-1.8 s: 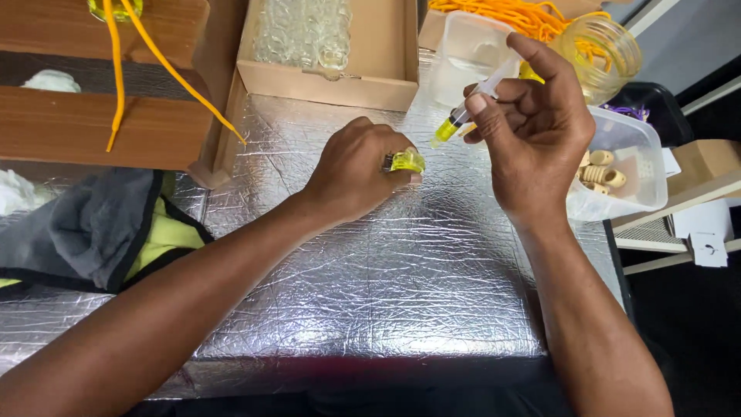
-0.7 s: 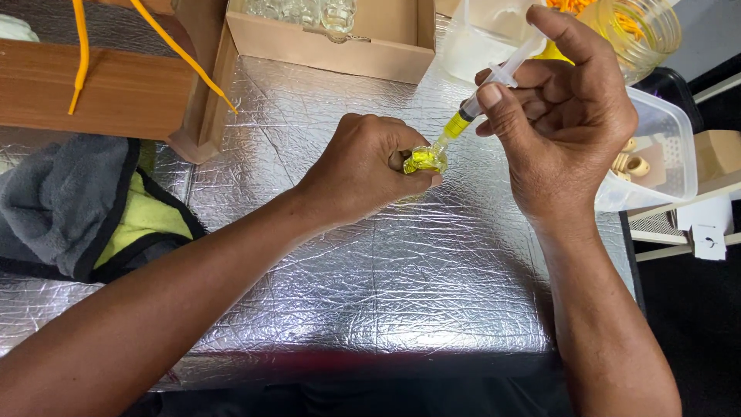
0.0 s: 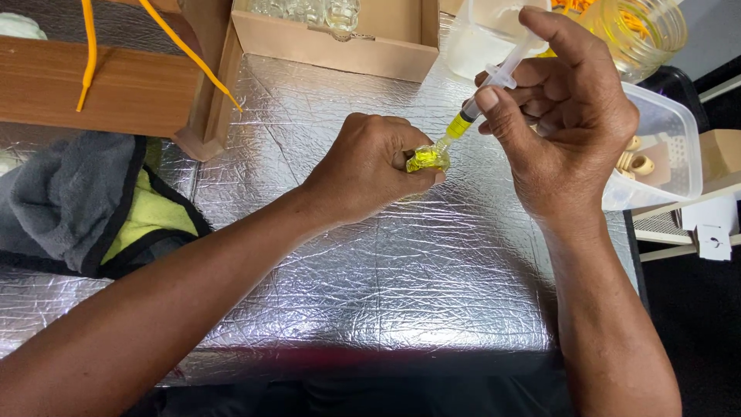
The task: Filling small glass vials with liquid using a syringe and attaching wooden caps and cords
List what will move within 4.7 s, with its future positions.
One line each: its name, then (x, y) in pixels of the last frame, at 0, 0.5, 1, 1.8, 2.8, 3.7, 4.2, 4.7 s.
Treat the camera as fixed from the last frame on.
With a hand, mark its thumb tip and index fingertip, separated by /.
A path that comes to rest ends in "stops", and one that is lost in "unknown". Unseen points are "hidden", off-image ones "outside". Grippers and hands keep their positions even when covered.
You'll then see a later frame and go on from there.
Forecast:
left hand: (445, 177)/(415, 179) (444, 179)/(413, 180) (443, 179)/(416, 180) (444, 180)/(411, 181) (443, 182)/(421, 179) (444, 180)/(422, 179) (445, 181)/(420, 180) (433, 166)/(441, 148)
right hand: (481, 86)/(534, 21) (479, 87)/(526, 23) (478, 89)/(522, 26) (481, 89)/(517, 34) (481, 89)/(509, 46) (481, 88)/(504, 53) (482, 89)/(507, 55) (490, 90)/(516, 43)

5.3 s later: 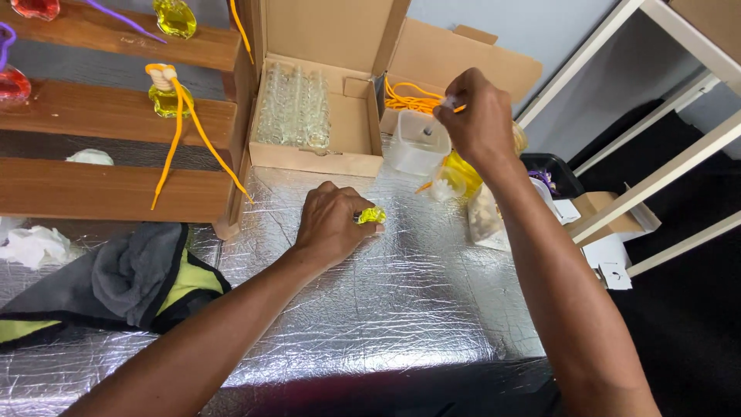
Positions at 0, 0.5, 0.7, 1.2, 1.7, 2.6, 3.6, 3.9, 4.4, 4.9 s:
clear plastic syringe: (440, 116) (432, 136) stops
left hand: (375, 229)/(375, 212) (376, 226)/(374, 210) (373, 225)/(375, 209) (375, 224)/(375, 208) (376, 223)/(380, 210) (374, 221)/(375, 213) (378, 222)/(373, 218) (381, 216)/(381, 217) (376, 205)/(376, 190) (376, 198)/(375, 188)
right hand: (443, 111)/(453, 94) (460, 134)/(451, 129) (452, 176)/(448, 175) (451, 171)/(448, 173) (396, 205)/(383, 199) (388, 208)/(380, 203) (381, 230)/(379, 201) (375, 231)/(383, 209) stops

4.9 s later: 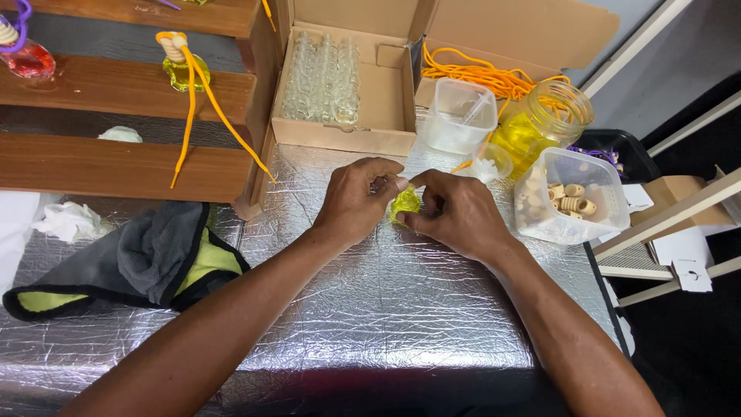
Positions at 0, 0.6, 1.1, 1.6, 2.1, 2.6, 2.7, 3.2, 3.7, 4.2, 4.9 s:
small glass vial of yellow liquid: (405, 204) (404, 193) (405, 187) (404, 185) (418, 225) (420, 227) (414, 223) (407, 217) (410, 212) (410, 214) (407, 198)
small white plastic stopper: (408, 186) (404, 179) (404, 176) (401, 169) (420, 211) (422, 212) (417, 209) (408, 203) (411, 197) (413, 199) (411, 190)
left hand: (403, 180)/(402, 169) (405, 211)/(409, 170) (417, 205)/(409, 172) (409, 206)/(411, 163) (419, 242)/(428, 202) (419, 248)/(430, 205) (415, 249)/(426, 207) (411, 245)/(418, 205) (410, 240)/(414, 203) (412, 241)/(417, 203) (403, 218)/(421, 174)
right hand: (403, 221)/(411, 193) (410, 211)/(410, 173) (421, 212)/(412, 184) (423, 198)/(412, 182) (424, 195)/(415, 178) (423, 195)/(417, 179) (424, 197)/(417, 179) (423, 198)/(415, 180) (424, 198)/(417, 180) (422, 198)/(415, 181) (411, 202)/(410, 188)

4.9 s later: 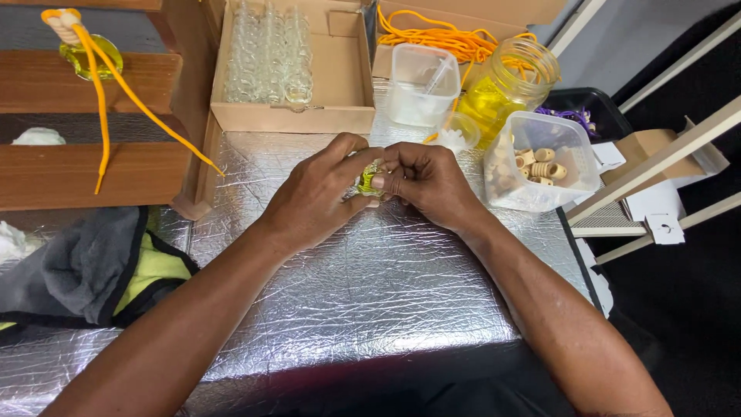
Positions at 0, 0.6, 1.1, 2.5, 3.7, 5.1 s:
left hand: (367, 201)/(382, 152) (362, 186)/(371, 156) (363, 191)/(367, 162) (361, 187)/(364, 170) (362, 187)/(364, 169) (364, 192)/(372, 167)
right hand: (376, 183)/(374, 168) (373, 178)/(369, 163) (382, 163)/(378, 165) (386, 173)/(367, 166) (384, 175)/(365, 163) (533, 154)/(519, 148)

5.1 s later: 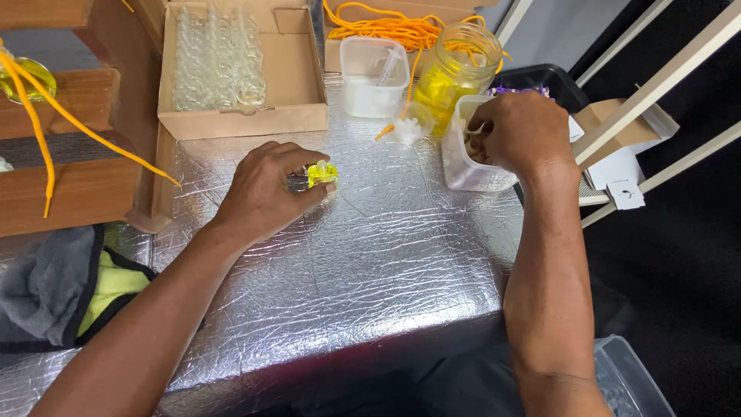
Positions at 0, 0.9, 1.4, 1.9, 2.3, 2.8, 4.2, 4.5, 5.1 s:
ribbed wooden cap: hidden (377, 143) (316, 156) (283, 138) (270, 130) (267, 127) (258, 124) (293, 155) (315, 171)
orange cord: hidden hidden hidden hidden hidden outside (401, 195) (410, 196) (440, 196)
left hand: (323, 187)/(328, 162) (337, 182)/(338, 142) (317, 163)/(316, 139) (289, 144)/(287, 119) (271, 134)/(277, 121) (267, 131)/(274, 121) (260, 125)/(267, 114) (287, 155)/(306, 139) (315, 178)/(322, 159)
right hand: (487, 134)/(474, 129) (381, 144)/(374, 124) (341, 134)/(346, 126) (346, 16)/outside outside outside (274, 244)/(270, 247) (316, 193)/(314, 191) (337, 176)/(336, 175)

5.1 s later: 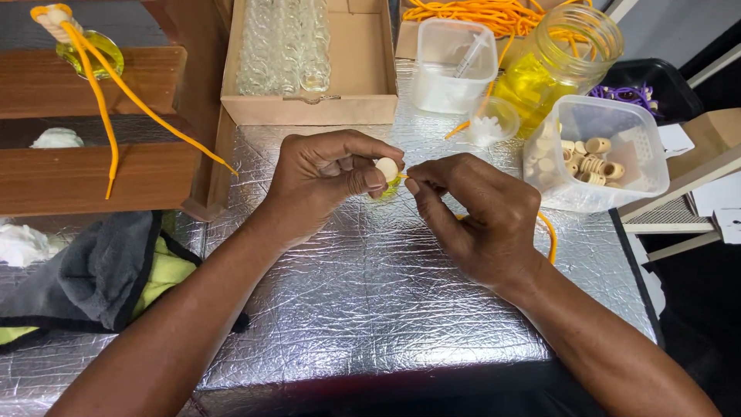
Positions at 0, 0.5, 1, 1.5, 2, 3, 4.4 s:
ribbed wooden cap: (386, 170) (392, 174) (396, 175) (401, 176) (396, 175) (401, 179) (448, 149)
orange cord: (544, 220) (541, 214) (541, 218) (542, 217) (540, 217) (539, 218) (409, 139)
left hand: (385, 179)/(395, 157) (393, 180)/(398, 158) (403, 186)/(400, 164) (404, 192)/(405, 162) (407, 187)/(406, 157) (410, 189)/(410, 159) (346, 125)/(349, 129)
right hand: (414, 180)/(414, 180) (407, 188)/(407, 178) (413, 180)/(408, 179) (415, 178)/(411, 186) (410, 176)/(406, 177) (412, 186)/(410, 173) (439, 153)/(441, 152)

